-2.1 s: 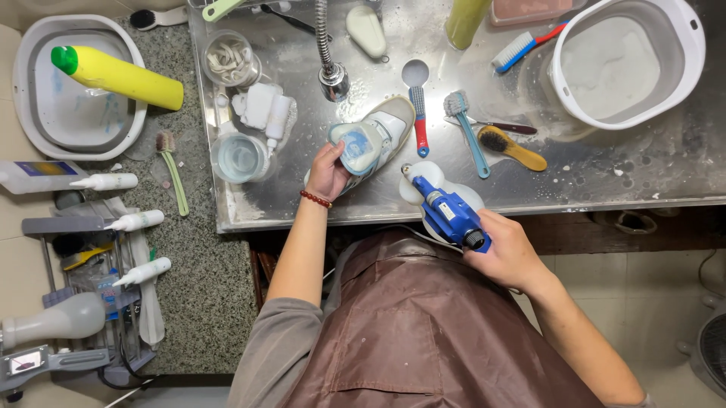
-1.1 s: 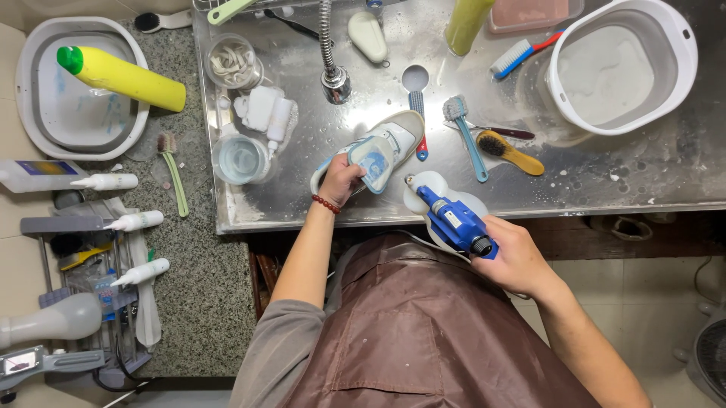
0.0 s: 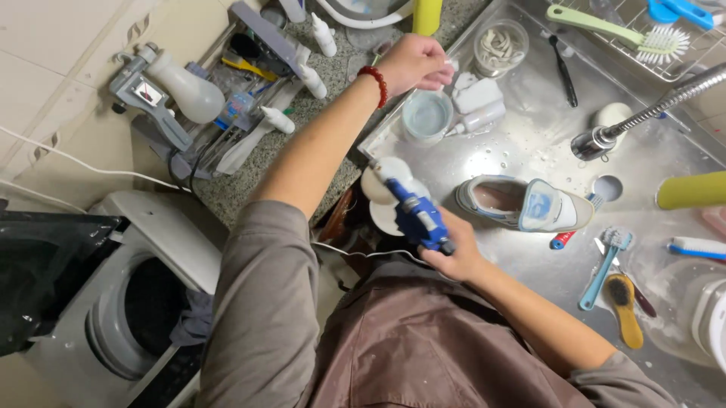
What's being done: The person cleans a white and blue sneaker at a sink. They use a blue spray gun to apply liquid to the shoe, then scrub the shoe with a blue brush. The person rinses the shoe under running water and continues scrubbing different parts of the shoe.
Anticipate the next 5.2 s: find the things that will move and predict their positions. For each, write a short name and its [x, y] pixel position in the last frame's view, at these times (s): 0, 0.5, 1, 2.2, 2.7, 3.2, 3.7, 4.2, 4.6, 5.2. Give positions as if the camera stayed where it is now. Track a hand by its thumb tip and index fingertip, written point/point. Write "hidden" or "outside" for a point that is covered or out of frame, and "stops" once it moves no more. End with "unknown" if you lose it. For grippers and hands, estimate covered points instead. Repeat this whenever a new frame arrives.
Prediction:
white and blue sneaker: [526, 205] [526, 205] [544, 193] [581, 181] [563, 182] [553, 170] [557, 169] [554, 172] [551, 170] [546, 172]
blue spray gun with white bottle: [412, 212] [301, 148] [291, 113] [317, 109] stops
blue scrub brush with red handle: [565, 237] [565, 237] [565, 237] [565, 237] [565, 237] [605, 205] [550, 189] [554, 197] [535, 191] [538, 185]
left hand: [448, 59]/[449, 65] [509, 110]/[503, 117] [518, 161]/[511, 167] [584, 182]/[588, 177] [580, 179]/[579, 171] [558, 177]/[565, 167] [565, 165]/[575, 167] [553, 154]/[563, 167] [549, 152]/[563, 165] [533, 156]/[549, 164]
right hand: [424, 249]/[418, 221] [318, 175]/[319, 153] [300, 153]/[310, 117] [601, 185]/[629, 175] [600, 169]/[583, 179] [606, 220]/[625, 219] [590, 199]/[588, 195] [587, 208]/[595, 201] [557, 205]/[572, 199] [562, 199]/[577, 192]

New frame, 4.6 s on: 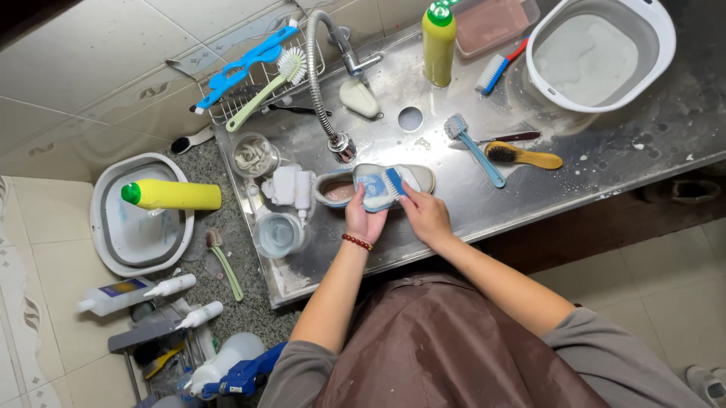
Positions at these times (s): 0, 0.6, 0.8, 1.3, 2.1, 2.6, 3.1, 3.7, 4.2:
blue scrub brush with red handle: [396, 184] [391, 179] [398, 180] [394, 176] [402, 183] [401, 172] [394, 172] [374, 191] [398, 165]
left hand: [359, 181]/[375, 172] [359, 190]/[372, 178] [357, 190]/[372, 176] [354, 189]/[372, 177] [369, 189]/[383, 180] [367, 186]/[381, 174] [379, 193]/[387, 183] [388, 202]/[392, 184] [381, 189]/[387, 170]
right hand: [402, 198]/[403, 182] [400, 191]/[398, 175] [408, 189]/[406, 175] [408, 183]/[402, 170] [411, 193]/[406, 178] [407, 184]/[406, 170] [403, 183]/[399, 169] [389, 202]/[378, 189] [403, 177]/[400, 161]

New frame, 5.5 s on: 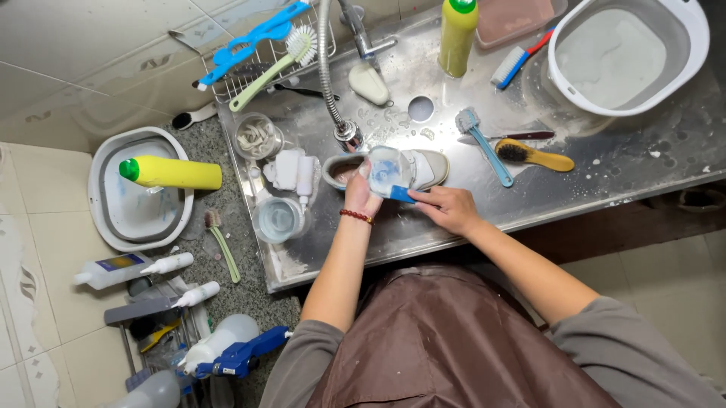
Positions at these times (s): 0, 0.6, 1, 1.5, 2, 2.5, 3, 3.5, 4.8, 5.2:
white and blue sneaker: [386, 171] [381, 164] [380, 157] [381, 160] [379, 166] [381, 170] [382, 175] [383, 180] [390, 187] [391, 192]
blue scrub brush with red handle: [403, 195] [403, 178] [404, 170] [409, 145] [400, 146] [402, 154] [402, 171] [418, 182] [362, 187] [376, 183]
left hand: [367, 157]/[378, 151] [367, 157]/[379, 149] [365, 150]/[376, 142] [387, 169]/[391, 154] [392, 182]/[393, 162] [389, 188]/[393, 167] [383, 181]/[386, 168] [391, 187]/[379, 168] [395, 185]/[395, 178] [387, 185]/[388, 178]
right hand: [417, 206]/[410, 192] [412, 194]/[408, 178] [409, 185]/[409, 166] [412, 156]/[414, 143] [405, 158]/[404, 143] [407, 166]/[406, 152] [410, 185]/[406, 167] [423, 194]/[422, 200] [380, 189]/[366, 179] [391, 185]/[379, 172]

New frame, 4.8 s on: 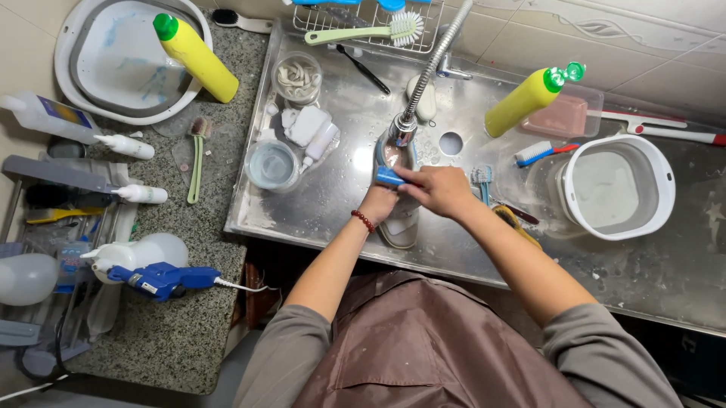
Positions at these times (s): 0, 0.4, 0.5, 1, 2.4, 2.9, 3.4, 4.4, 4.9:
white and blue sneaker: [398, 193] [398, 197] [395, 199] [401, 196] [405, 200] [405, 195] [411, 190] [415, 185] [414, 183]
blue scrub brush with red handle: [390, 177] [403, 181] [410, 179] [431, 178] [428, 187] [426, 184] [416, 205] [432, 191] [423, 179]
left hand: [403, 194]/[406, 188] [399, 190]/[403, 184] [404, 193]/[407, 186] [407, 194]/[411, 187] [404, 195]/[413, 186] [403, 180]/[414, 182] [408, 171]/[416, 172] [404, 168]/[424, 171] [408, 177]/[419, 178]
right hand: [405, 188]/[397, 172] [416, 191]/[410, 174] [420, 190]/[414, 173] [438, 190]/[434, 173] [435, 199]/[432, 182] [429, 198]/[433, 181] [418, 221]/[423, 202] [429, 207]/[437, 191] [422, 195]/[429, 176]

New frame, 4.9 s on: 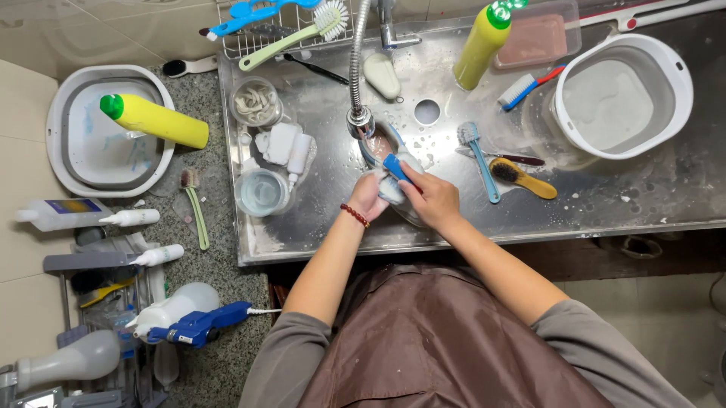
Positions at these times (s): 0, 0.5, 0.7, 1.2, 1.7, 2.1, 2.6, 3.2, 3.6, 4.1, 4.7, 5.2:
white and blue sneaker: [395, 172] [399, 173] [401, 167] [403, 165] [409, 159] [409, 160] [404, 161] [422, 174] [405, 180] [391, 177] [385, 167] [384, 166]
blue scrub brush with red handle: [397, 169] [408, 198] [396, 191] [434, 186] [426, 165] [414, 159] [441, 158] [454, 147] [426, 170] [424, 130] [363, 219] [358, 216]
left hand: [387, 168]/[398, 165] [403, 166]/[401, 172] [404, 160]/[409, 164] [394, 153]/[409, 151] [407, 171]/[414, 161] [406, 181]/[416, 162] [409, 181]/[417, 158] [408, 191]/[420, 185] [374, 219]/[377, 217] [367, 211]/[373, 200] [348, 206]/[357, 197] [343, 207]/[357, 193]
right hand: [402, 184]/[401, 164] [416, 210]/[414, 193] [403, 204]/[400, 186] [434, 200]/[439, 183] [422, 177]/[431, 160] [414, 174]/[418, 156] [438, 170]/[444, 155] [444, 160]/[453, 155] [409, 194]/[424, 186] [412, 155]/[429, 138] [381, 222]/[372, 205] [373, 224]/[365, 205]

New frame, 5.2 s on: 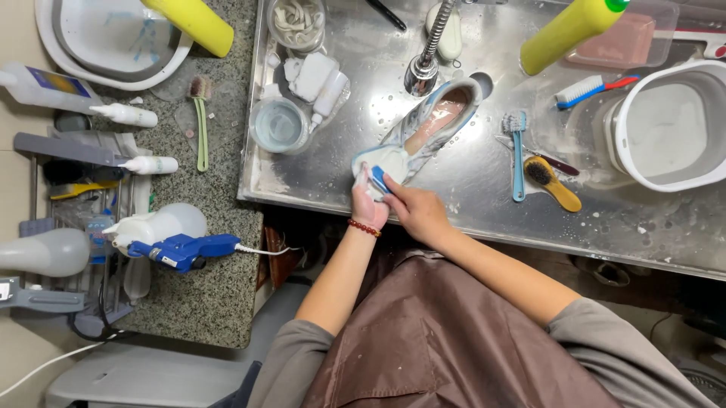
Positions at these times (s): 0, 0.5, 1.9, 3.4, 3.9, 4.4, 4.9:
white and blue sneaker: [422, 134] [424, 124] [427, 126] [425, 125] [425, 126] stops
blue scrub brush with red handle: [381, 180] [393, 168] [396, 143] [367, 152] [386, 142] [398, 160] [393, 145]
left hand: [364, 163]/[382, 153] [363, 160]/[383, 149] [387, 180]/[392, 159] [386, 162]/[392, 154] [369, 148]/[377, 149] [386, 138]/[395, 132] [384, 141]/[393, 131]
right hand: [394, 193]/[392, 171] [396, 184]/[397, 162] [394, 167]/[390, 148] [386, 167]/[376, 149] [393, 161]/[389, 142] [406, 185]/[406, 161] [398, 169]/[398, 144]

